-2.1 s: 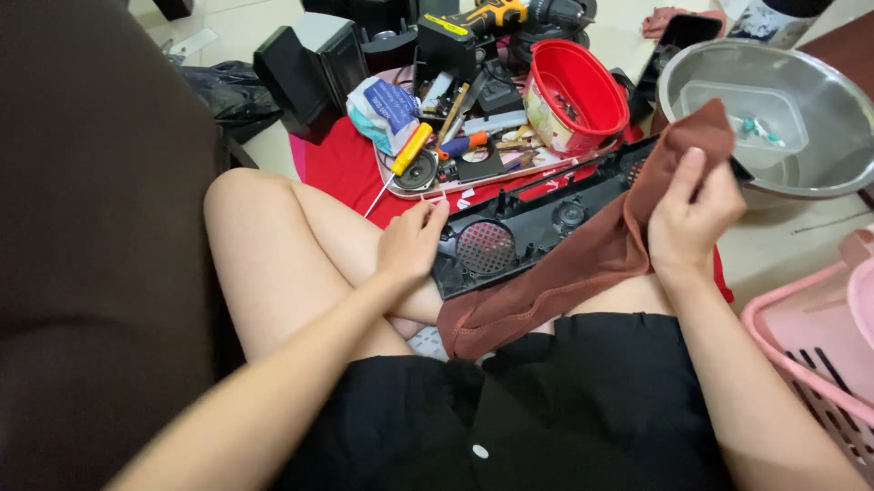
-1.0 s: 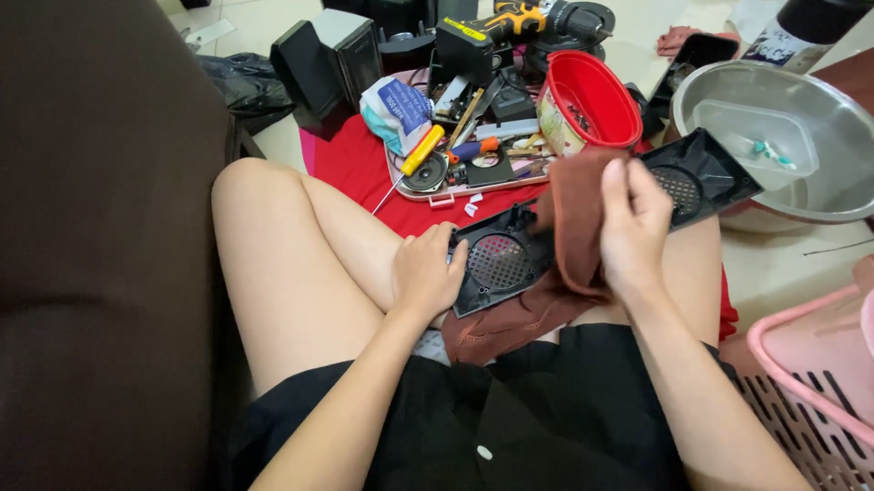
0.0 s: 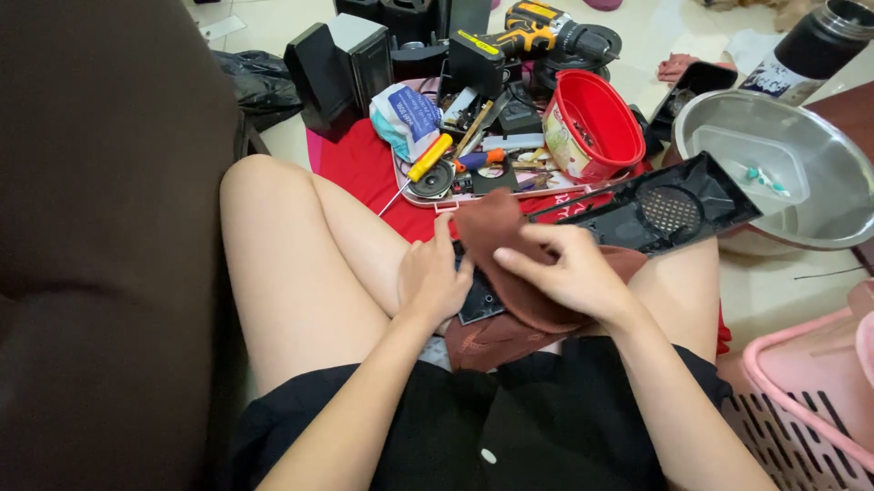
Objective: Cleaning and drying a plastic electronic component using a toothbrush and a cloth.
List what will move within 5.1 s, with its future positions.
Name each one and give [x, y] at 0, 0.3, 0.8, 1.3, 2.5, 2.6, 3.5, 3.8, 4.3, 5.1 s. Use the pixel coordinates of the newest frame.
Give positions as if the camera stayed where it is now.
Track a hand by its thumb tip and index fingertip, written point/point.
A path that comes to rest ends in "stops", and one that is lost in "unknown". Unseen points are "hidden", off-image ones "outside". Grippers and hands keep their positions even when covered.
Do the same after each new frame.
black plastic speaker panel: [604, 237] [598, 233] [597, 236] [603, 240] [581, 237] [580, 236] [590, 240] stops
brown cloth: [533, 286] [527, 292] [525, 293] [525, 296] [588, 276] [588, 274] [569, 297] stops
left hand: [469, 259]/[450, 215] [464, 266]/[447, 219] [462, 267]/[449, 226] [464, 270]/[450, 274] [454, 262]/[455, 239] stops
right hand: [503, 262]/[509, 262] [482, 280]/[505, 274] [490, 248]/[494, 241] [476, 260]/[481, 232] [627, 193]/[643, 183] [621, 197]/[640, 186] [552, 222]/[530, 217] [556, 225]/[532, 207] [559, 227]/[538, 201] [564, 229]/[545, 216]

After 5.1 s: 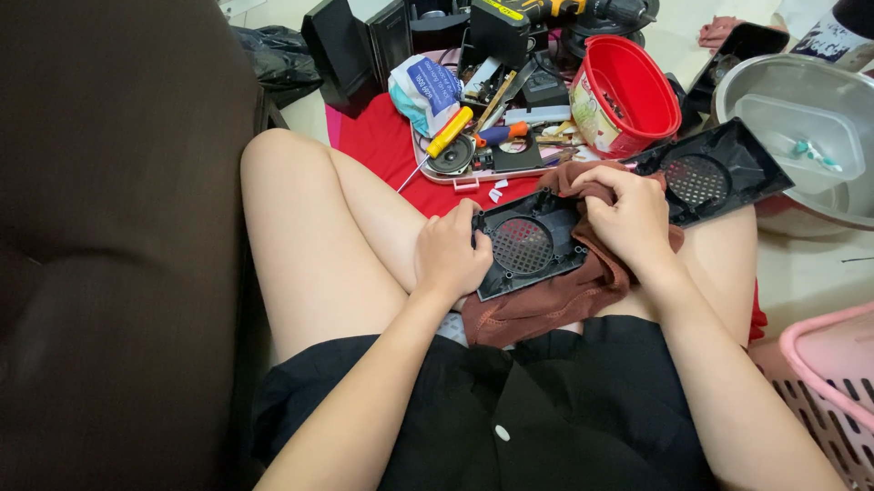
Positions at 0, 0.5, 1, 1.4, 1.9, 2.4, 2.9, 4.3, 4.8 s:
right hand: [593, 199]/[572, 185] [595, 199]/[571, 184] [586, 199]/[563, 187] [601, 188]/[580, 173] [589, 197]/[568, 179] [603, 183]/[583, 147] [534, 205]/[550, 190] [515, 195]/[532, 192] [522, 185]/[533, 176]

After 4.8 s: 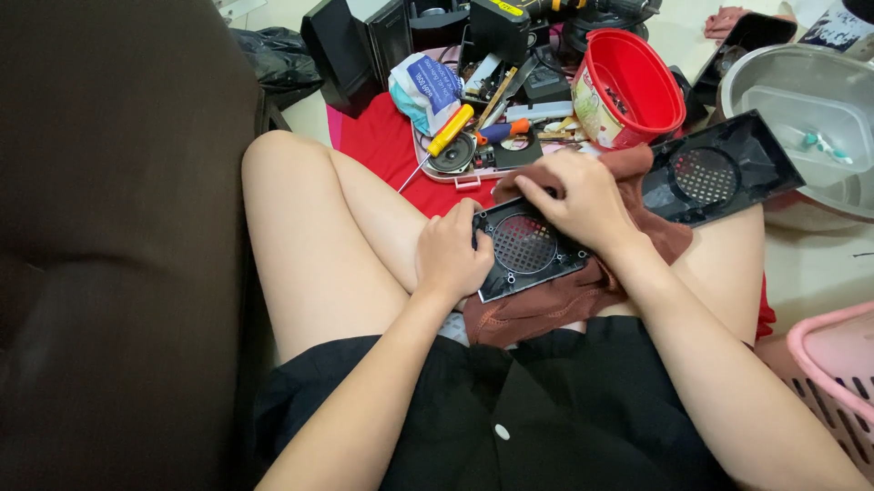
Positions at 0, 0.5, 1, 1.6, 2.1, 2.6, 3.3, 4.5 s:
brown cloth: [598, 259] [596, 258] [595, 258] [595, 258] [595, 258] [677, 215] [635, 243] [616, 244]
right hand: [520, 183]/[532, 175] [514, 202]/[524, 179] [518, 182]/[530, 178] [516, 186]/[526, 175] [518, 184]/[530, 174] [820, 102]/[845, 55] [693, 193]/[686, 204] [663, 184]/[679, 188]

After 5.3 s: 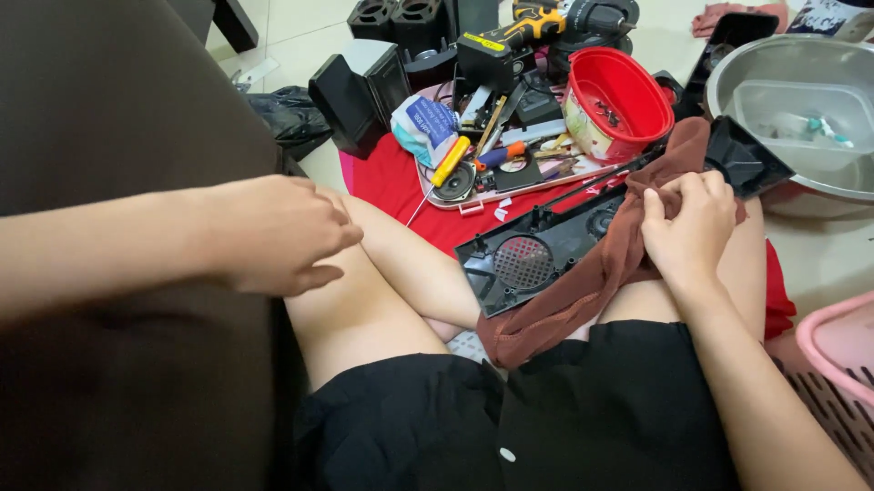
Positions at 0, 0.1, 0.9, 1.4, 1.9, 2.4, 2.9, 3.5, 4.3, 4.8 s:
black plastic speaker panel: [609, 220] [609, 220] [609, 220] [609, 220] [609, 220] [609, 220] [591, 214] [591, 218] [574, 196] [608, 212]
brown cloth: [617, 256] [617, 257] [614, 254] [614, 261] [602, 262] [603, 264] [603, 261] [577, 274] [528, 264] [529, 276]
left hand: [331, 272]/[328, 244] [335, 280]/[333, 253] [379, 256]/[376, 230] [359, 292]/[419, 259] [366, 288]/[394, 262] [339, 279]/[337, 253] [379, 279]/[400, 247] [458, 286]/[473, 207] [496, 291]/[457, 226] [491, 298]/[461, 228]
right hand: [650, 197]/[665, 204] [650, 198]/[664, 205] [646, 199]/[658, 204] [629, 208]/[636, 206] [650, 189]/[659, 197] [644, 192]/[654, 199] [650, 186]/[641, 195] [586, 198]/[595, 205] [482, 258]/[496, 251] [497, 239]/[530, 270]

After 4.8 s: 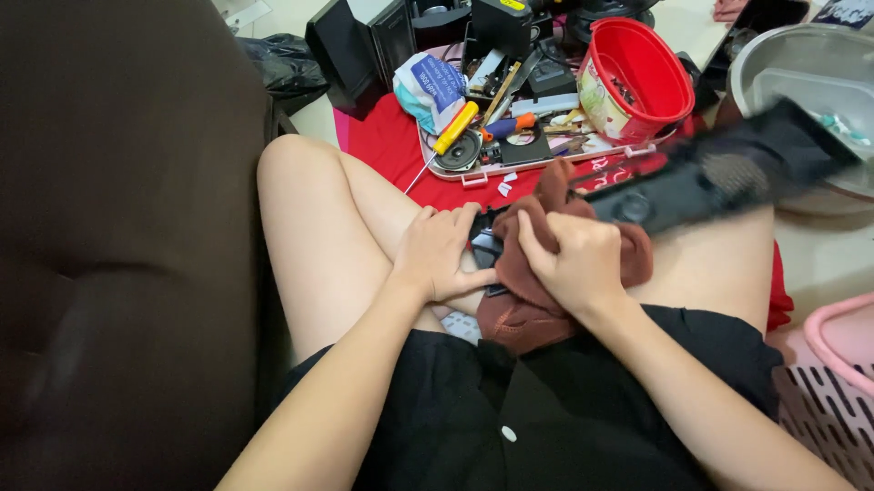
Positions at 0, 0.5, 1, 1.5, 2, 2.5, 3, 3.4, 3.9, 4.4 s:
black plastic speaker panel: [642, 202] [662, 226] stops
brown cloth: [549, 263] [555, 266] [547, 268] [547, 268] [546, 260] [530, 269] stops
left hand: [504, 284]/[476, 207] [503, 276]/[480, 195] [489, 270]/[482, 198] [493, 266]/[484, 209] [491, 239]/[481, 192] [478, 239]/[466, 244] [478, 228]/[466, 236] [484, 231]/[466, 238] stops
right hand: [518, 222]/[550, 257] [517, 238]/[548, 258] [505, 279]/[548, 262] [505, 265]/[550, 262] [518, 226]/[538, 221] [505, 272]/[507, 260] [508, 240]/[526, 253] [503, 237]/[524, 255] [499, 236]/[526, 258] [498, 235]/[523, 251]

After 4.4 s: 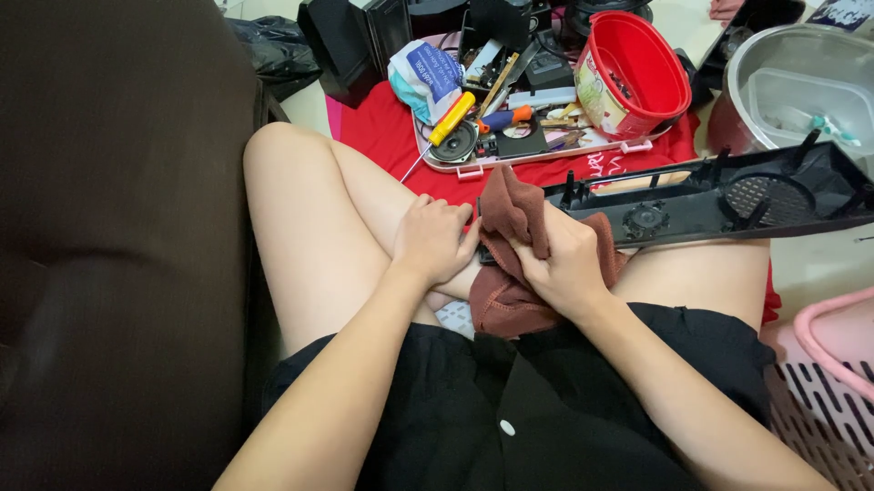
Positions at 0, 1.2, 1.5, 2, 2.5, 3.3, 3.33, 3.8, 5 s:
black plastic speaker panel: [654, 215] [654, 213] [662, 212] [675, 206] [675, 206] [678, 198] [677, 198] [675, 171] [604, 200]
brown cloth: [527, 252] [528, 246] [582, 225] [582, 241] [582, 241] [574, 237] [573, 238] [626, 206] [626, 184]
left hand: [480, 221]/[462, 228] [481, 221]/[462, 229] [481, 223]/[461, 236] [342, 203]/[329, 199] [355, 220]/[341, 220] [417, 208]/[419, 184] [417, 209]/[422, 183] [420, 241]/[435, 188] [448, 168]/[440, 195]
right hand: [496, 222]/[521, 239] [520, 219]/[539, 237] [593, 176]/[638, 181] [607, 191]/[638, 214] [607, 196]/[636, 220] [576, 235]/[609, 229] [575, 234]/[608, 229] [626, 152]/[634, 164] [702, 124]/[697, 116]

